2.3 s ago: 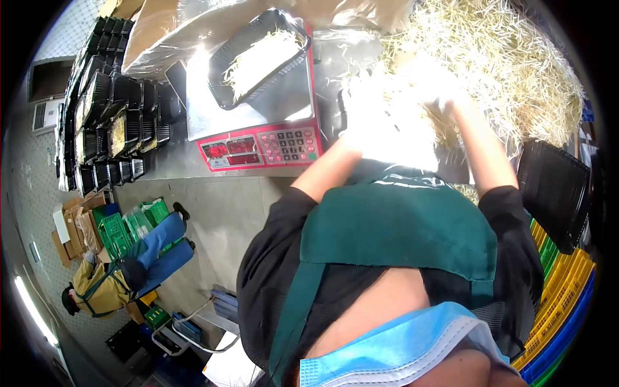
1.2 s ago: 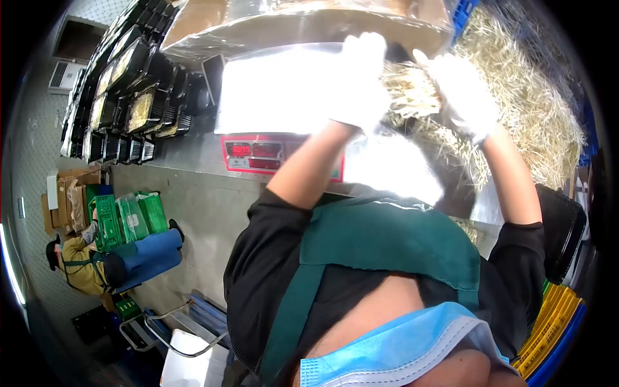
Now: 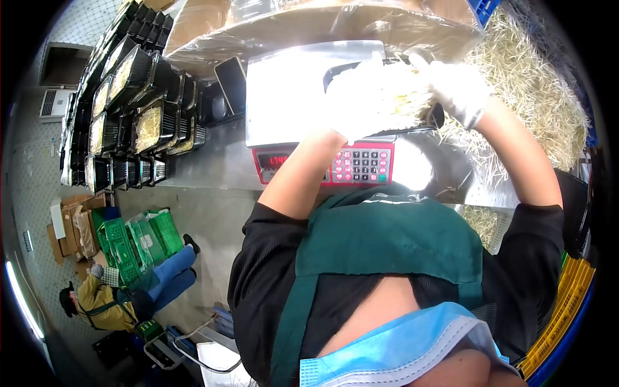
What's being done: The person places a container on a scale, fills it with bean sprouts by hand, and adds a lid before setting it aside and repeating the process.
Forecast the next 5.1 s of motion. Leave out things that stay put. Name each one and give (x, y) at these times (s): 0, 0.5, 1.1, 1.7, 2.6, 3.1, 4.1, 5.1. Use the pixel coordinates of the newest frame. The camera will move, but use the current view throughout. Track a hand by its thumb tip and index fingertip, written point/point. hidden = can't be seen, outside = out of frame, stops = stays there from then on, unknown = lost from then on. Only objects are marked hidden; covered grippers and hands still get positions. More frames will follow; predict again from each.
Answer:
black plastic tray: (384, 96) (384, 102) (370, 106) (366, 102) (350, 104) (353, 102) stops
handful of bean sprouts: (399, 94) (389, 100) (364, 101) (372, 102) (352, 101) (355, 102) (354, 102) (350, 96)
left hand: (388, 81)/(407, 76) (370, 98)/(373, 47) (365, 105)/(357, 71) (386, 112)/(392, 94) (374, 125)/(363, 81) (337, 131)/(338, 89) (375, 115)/(378, 94) (381, 128)/(367, 76)
right hand: (435, 79)/(422, 58) (420, 162)/(427, 124) (389, 118)/(378, 63) (426, 105)/(414, 94) (370, 104)/(360, 51) (400, 62)/(391, 50) (399, 116)/(396, 102) (357, 105)/(356, 73)

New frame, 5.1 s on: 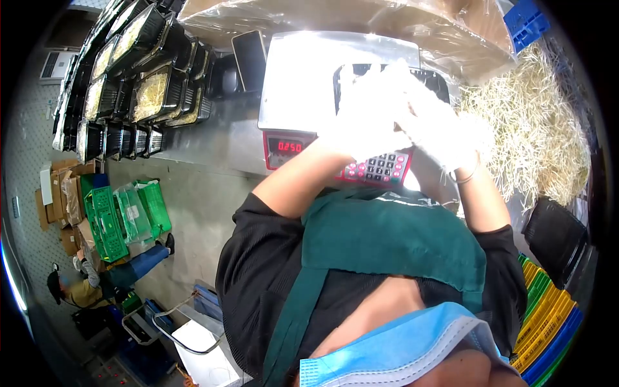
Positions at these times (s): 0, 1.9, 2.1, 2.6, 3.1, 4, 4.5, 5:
black plastic tray: (392, 102) (379, 107) (379, 107) (381, 104) (378, 103) (205, 105) (161, 32) (161, 32)
clear plastic lid: hidden hidden (370, 111) (379, 101) (375, 100) (175, 121) (124, 95) hidden
handful of bean sprouts: (389, 97) (379, 108) (379, 108) (381, 103) (378, 101) (192, 111) (125, 96) hidden
left hand: (412, 136)/(408, 80) (393, 124)/(369, 9) (356, 113)/(376, 85) (333, 69)/(319, 58) (337, 115)/(337, 103) (196, 128)/(208, 115) (180, 98)/(195, 95) (491, 186)/(506, 155)
right hand: (395, 108)/(396, 74) (526, 103)/(508, 91) (455, 111)/(445, 87) (423, 69)/(424, 65) (437, 132)/(435, 132) (417, 43)/(423, 10) (572, 247)/(580, 236) (578, 267)/(581, 264)

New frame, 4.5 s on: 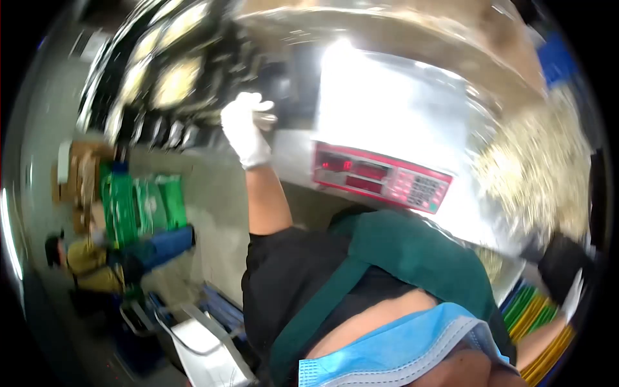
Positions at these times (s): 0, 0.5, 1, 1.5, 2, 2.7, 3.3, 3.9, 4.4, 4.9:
black plastic tray: hidden (568, 272) (458, 112) (411, 103) stops
handful of bean sprouts: hidden hidden hidden hidden hidden hidden hidden (555, 175) (504, 182) (498, 164)
left hand: (241, 95)/(254, 96) (515, 218)/(531, 189) (459, 134)/(451, 117) (504, 167)/(500, 141) (500, 159)/(491, 134) (505, 186)/(519, 155) (487, 198)/(504, 160) (509, 180)/(510, 167) (495, 179)/(492, 147) (312, 148)/(308, 145)

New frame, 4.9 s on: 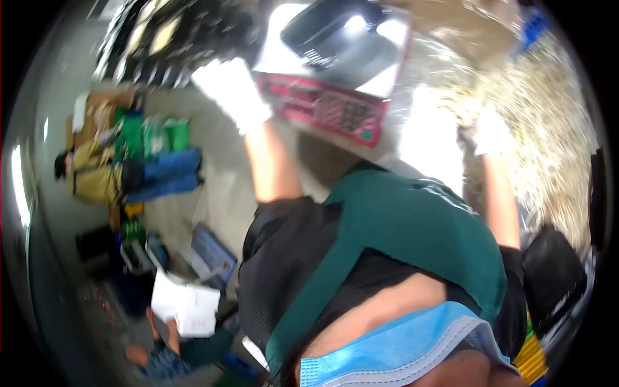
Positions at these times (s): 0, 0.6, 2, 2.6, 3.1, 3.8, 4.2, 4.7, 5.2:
black plastic tray: (332, 29) (459, 66) (352, 49) (327, 41) (346, 46) (338, 42) (337, 37) (287, 31) (348, 47)
clear plastic lid: hidden hidden hidden hidden hidden hidden outside (270, 5) (341, 42)
handful of bean sprouts: (464, 106) (469, 99) (356, 51) (327, 40) (346, 46) (355, 42) (356, 36) (283, 30) (349, 47)
left hand: (238, 69)/(232, 66) (439, 59)/(452, 25) (364, 60)/(382, 50) (263, 25)/(271, 7) (363, 61)/(371, 35) (344, 68)/(354, 27) (348, 62)/(354, 18) outside (337, 16)/outside
right hand: (468, 126)/(489, 103) (496, 96)/(488, 64) (476, 52)/(473, 43) (471, 64)/(480, 52) (355, 62)/(358, 48) outside outside (331, 34)/(304, 4) (415, 29)/(415, 19)

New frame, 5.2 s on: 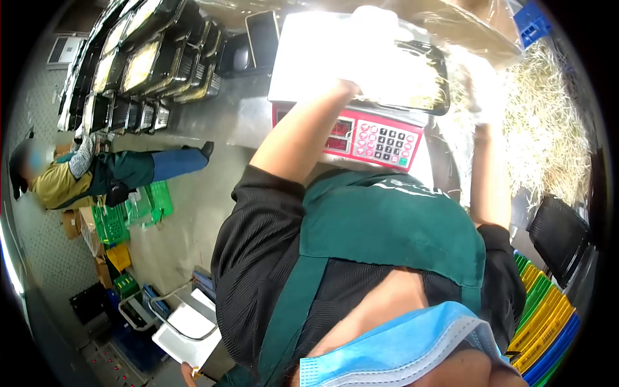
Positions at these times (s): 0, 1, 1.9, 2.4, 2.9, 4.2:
black plastic tray: (399, 77) (387, 76) (359, 78) (251, 115) (189, 124) (189, 124)
clear plastic lid: (399, 74) (387, 72) (359, 74) (251, 111) (184, 122) (184, 122)
handful of bean sprouts: (401, 78) (387, 75) (357, 75) (253, 113) (184, 122) (184, 122)
left hand: (402, 46)/(397, 25) (344, 85)/(348, 79) (319, 141)/(327, 130) (238, 127)/(233, 118) (186, 149)/(189, 147) (475, 93)/(468, 78)
right hand: (461, 61)/(455, 48) (442, 93)/(430, 104) (375, 10)/outside (414, 19)/(401, 1) (582, 234)/(585, 231) (557, 174)/(566, 155)

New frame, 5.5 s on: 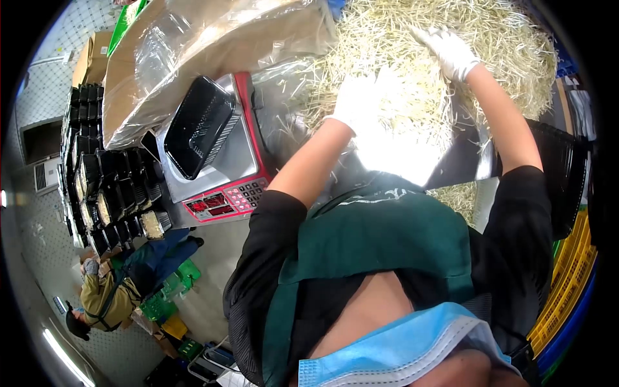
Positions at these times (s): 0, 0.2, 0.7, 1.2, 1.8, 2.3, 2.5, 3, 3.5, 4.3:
black plastic tray: (201, 127) (201, 127) (201, 127) (201, 127) (201, 127) (201, 127) (201, 127) (201, 127) (256, 120) (216, 154)
handful of bean sprouts: hidden (424, 48) (363, 129) (362, 115) (399, 80) (353, 121) (328, 134) (329, 120) (292, 119) (219, 150)
left hand: (375, 105)/(382, 66) (368, 124)/(376, 97) (358, 129)/(359, 97) (363, 108)/(359, 96) (337, 140)/(328, 125) (334, 134)/(300, 104) (322, 141)/(283, 119) (254, 167)/(233, 134) (236, 116)/(218, 82) (226, 164)/(193, 124)
right hand: (447, 55)/(412, 25) (441, 31)/(432, 28) (352, 133)/(350, 97) (367, 117)/(362, 85) (407, 81)/(393, 62) (336, 119)/(337, 70) (337, 133)/(324, 86) (343, 134)/(349, 107) (299, 103)/(280, 82) (240, 161)/(208, 123)

